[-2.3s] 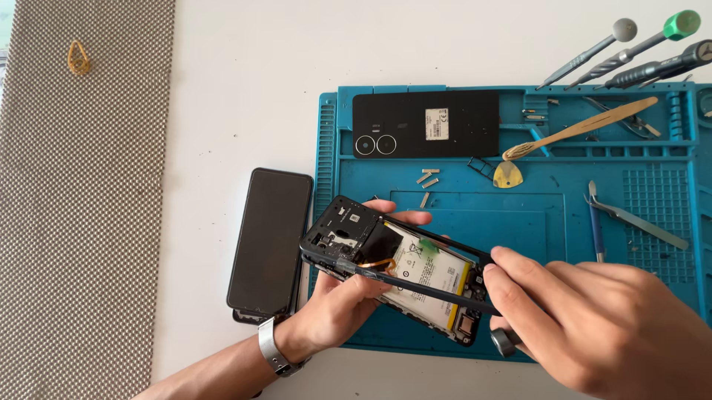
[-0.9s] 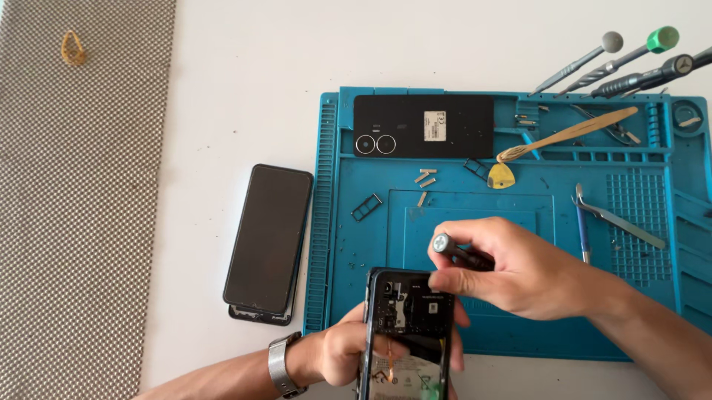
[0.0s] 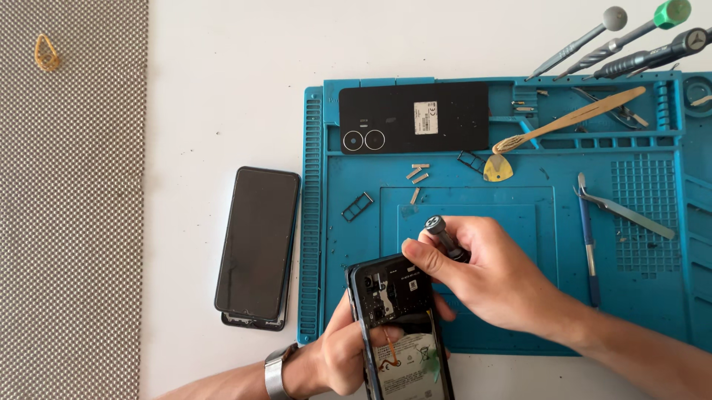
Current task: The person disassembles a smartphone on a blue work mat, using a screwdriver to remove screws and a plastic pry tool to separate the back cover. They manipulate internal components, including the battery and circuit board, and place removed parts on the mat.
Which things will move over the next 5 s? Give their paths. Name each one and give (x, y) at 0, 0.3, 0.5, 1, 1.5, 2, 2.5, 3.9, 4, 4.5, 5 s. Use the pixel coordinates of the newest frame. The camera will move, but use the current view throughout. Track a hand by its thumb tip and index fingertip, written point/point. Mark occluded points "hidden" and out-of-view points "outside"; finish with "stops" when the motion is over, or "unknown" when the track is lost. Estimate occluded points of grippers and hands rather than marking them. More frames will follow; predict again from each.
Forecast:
opened smartphone body with battery: (398, 344) (403, 342) (403, 342) (401, 339) (400, 326) (399, 320) (399, 291) (400, 326) (400, 332) (414, 321) (429, 326)
black plastic phone midframe: (403, 342) (408, 339) (408, 340) (405, 337) (403, 318) (399, 312) (390, 295) (393, 316) (393, 325) (399, 294) (358, 256)
gray precision screwdriver: (447, 240) (445, 240) (443, 243) (441, 238) (426, 313) (462, 312) (455, 321) (477, 292) (477, 292) (474, 296) (526, 241)
left hand: (382, 337)/(425, 294) (390, 328)/(418, 307) (385, 331)/(416, 309) (386, 328)/(427, 285) (388, 304)/(410, 267) (405, 332)/(403, 246) (400, 309)/(408, 241) (399, 332)/(421, 303) (407, 342)/(426, 318) (416, 354)/(434, 331) (441, 360)/(468, 320)
right hand: (411, 247)/(431, 274) (408, 245)/(430, 279) (409, 245)/(430, 283) (408, 242)/(430, 278) (388, 389)/(425, 327) (428, 343)/(443, 326) (417, 350)/(437, 333) (451, 318)/(459, 328) (452, 323)/(452, 326) (460, 315)/(451, 326) (525, 224)/(508, 257)

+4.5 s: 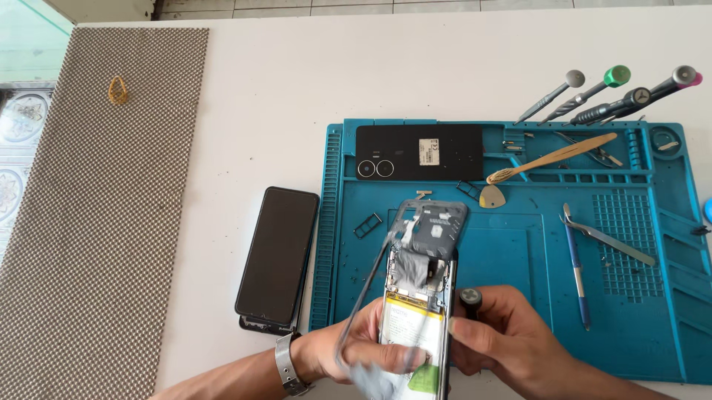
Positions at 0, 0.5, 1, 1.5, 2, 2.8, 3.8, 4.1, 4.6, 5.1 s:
opened smartphone body with battery: (416, 328) (429, 329) (434, 324) stops
black plastic phone midframe: (403, 298) (368, 262) stops
gray precision screwdriver: (471, 308) (514, 259) (542, 263) (530, 264) (493, 282) (502, 260) (488, 267) (504, 266) (498, 265) (492, 264)
left hand: (416, 353)/(434, 337) (438, 356)/(464, 326) (438, 342)/(465, 309) (436, 332)/(466, 311) (441, 334)/(468, 322) (437, 327)/(464, 310) stops
right hand: (458, 323)/(450, 336) (513, 243)/(500, 273) (555, 252)/(525, 257) (493, 281)/(501, 286) (487, 300)/(484, 287) (492, 275)/(537, 237) (489, 297)/(512, 246) (494, 285)/(523, 234) (500, 283)/(516, 238) (502, 294)/(528, 249)

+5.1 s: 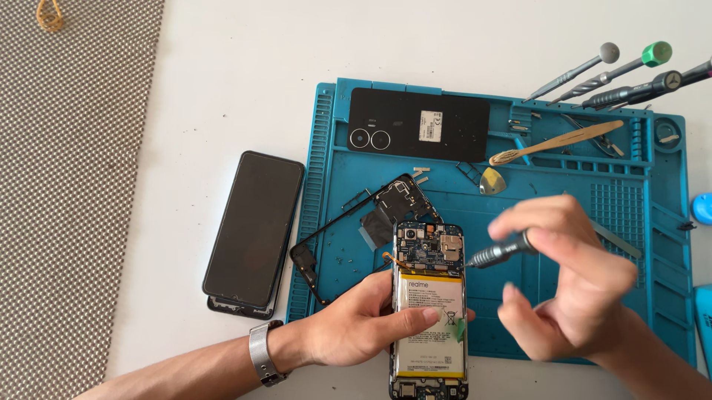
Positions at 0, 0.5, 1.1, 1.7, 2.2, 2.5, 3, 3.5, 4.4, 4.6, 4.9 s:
opened smartphone body with battery: (429, 311) (429, 310) (428, 302) (429, 314) (426, 325) (423, 334) (416, 330) (419, 333) (432, 304) (433, 283) (438, 279)
black plastic phone midframe: (364, 239) (364, 239) (364, 239) (364, 239) (364, 239) (370, 249) (375, 243) (375, 243) (375, 243) (376, 238) (379, 258)
gray precision screwdriver: (504, 250) (544, 235) (513, 271) (542, 221) (494, 274) (494, 274) (513, 253) (528, 237) (512, 227) stops
left hand: (432, 312)/(458, 296) (431, 308)/(454, 294) (426, 310)/(456, 286) (428, 316)/(457, 292) (432, 330)/(459, 313) (430, 341)/(456, 324) (419, 323)/(455, 310) (419, 326)/(452, 311) (398, 307)/(374, 266) (376, 240)/(353, 212) (369, 242)/(355, 234)
right hand: (506, 281)/(554, 237) (530, 245)/(613, 202) (512, 268)/(549, 310) (547, 203)/(572, 175) (436, 218)/(413, 186) (401, 197)/(384, 178) (469, 295)/(483, 279) (518, 236)/(544, 251) (459, 311)/(452, 286) (457, 290)/(453, 273) (458, 284)/(455, 266)

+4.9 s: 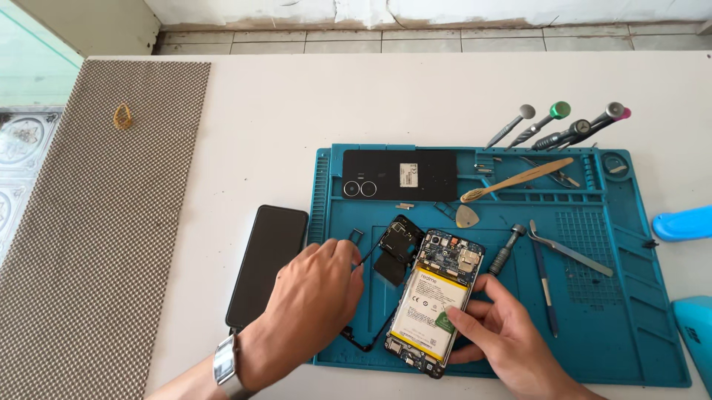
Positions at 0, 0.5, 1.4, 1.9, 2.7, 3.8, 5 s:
opened smartphone body with battery: (435, 302) (437, 304) (432, 303) (432, 295) (437, 303) (419, 264) (430, 259)
black plastic phone midframe: (374, 282) (397, 277) (416, 283) (430, 295) (437, 303) (419, 263) (430, 258)
left hand: (362, 268)/(352, 262) (393, 286)/(395, 264) (421, 325)/(407, 272) (431, 327)/(409, 252) (402, 297)/(412, 271) (396, 290)/(398, 241) (414, 319)/(393, 229)
right hand: (451, 304)/(451, 291) (451, 310)/(450, 285) (447, 307)/(448, 291) (452, 307)/(447, 283) (477, 305)/(453, 280) (463, 315)/(449, 278) (446, 346)/(465, 257)

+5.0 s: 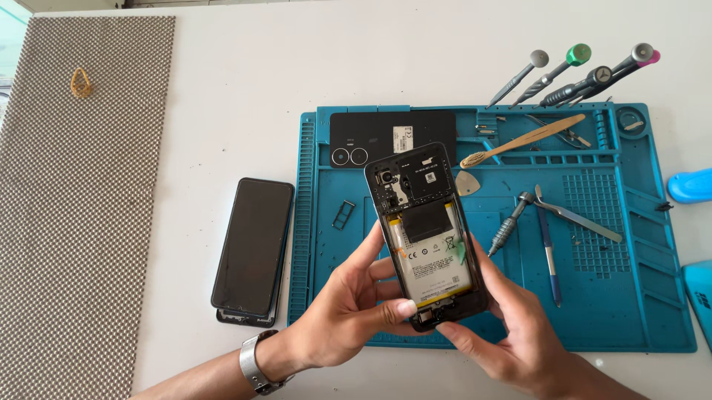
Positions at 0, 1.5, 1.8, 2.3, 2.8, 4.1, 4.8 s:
opened smartphone body with battery: (427, 237) (412, 248) (411, 257) (407, 271) (413, 268) (436, 301) (444, 237)
black plastic phone midframe: (427, 236) (412, 246) (411, 256) (407, 270) (413, 267) (436, 301) (444, 237)
left hand: (411, 303)/(387, 205) (339, 215)/(363, 198) (331, 204)/(359, 213) (337, 209)/(365, 216) (347, 210)/(370, 222) (390, 270)/(397, 261) (361, 235)/(396, 254)
right hand: (445, 328)/(466, 234) (462, 304)/(447, 292) (459, 307)/(442, 288) (465, 310)/(447, 303) (483, 292)/(465, 299) (489, 300)/(479, 286) (482, 287)/(471, 293)

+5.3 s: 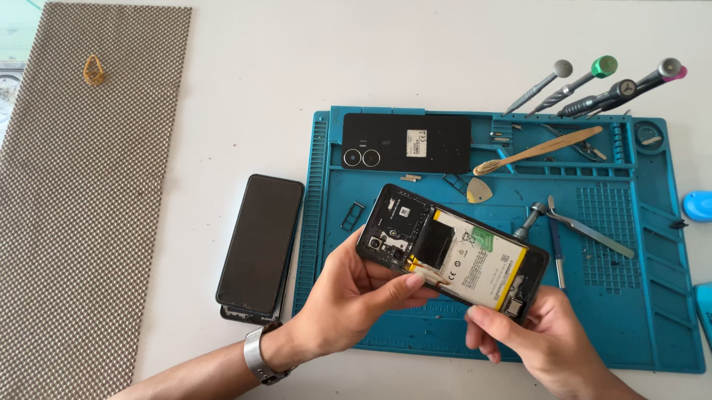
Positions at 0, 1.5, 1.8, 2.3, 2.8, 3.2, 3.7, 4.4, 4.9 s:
opened smartphone body with battery: (452, 253) (466, 298) (459, 297) (453, 294) (449, 293) (447, 300) (435, 299) (488, 248) (498, 270)
black plastic phone midframe: (452, 253) (466, 298) (459, 297) (453, 294) (449, 293) (447, 300) (435, 299) (488, 240) (498, 272)
left hand: (411, 275)/(413, 239) (423, 313)/(434, 286) (421, 307)/(429, 288) (420, 303)/(432, 280) (414, 301)/(426, 289) (432, 340)/(441, 312) (455, 383)/(455, 364) (386, 244)/(385, 241) (403, 280)/(400, 260)
right hand: (481, 314)/(472, 310) (504, 315)/(512, 289) (498, 312)/(506, 291) (501, 313)/(512, 287) (501, 327)/(511, 300) (499, 337)/(498, 304) (494, 340)/(487, 312) (564, 270)/(557, 271) (563, 270)/(563, 257)

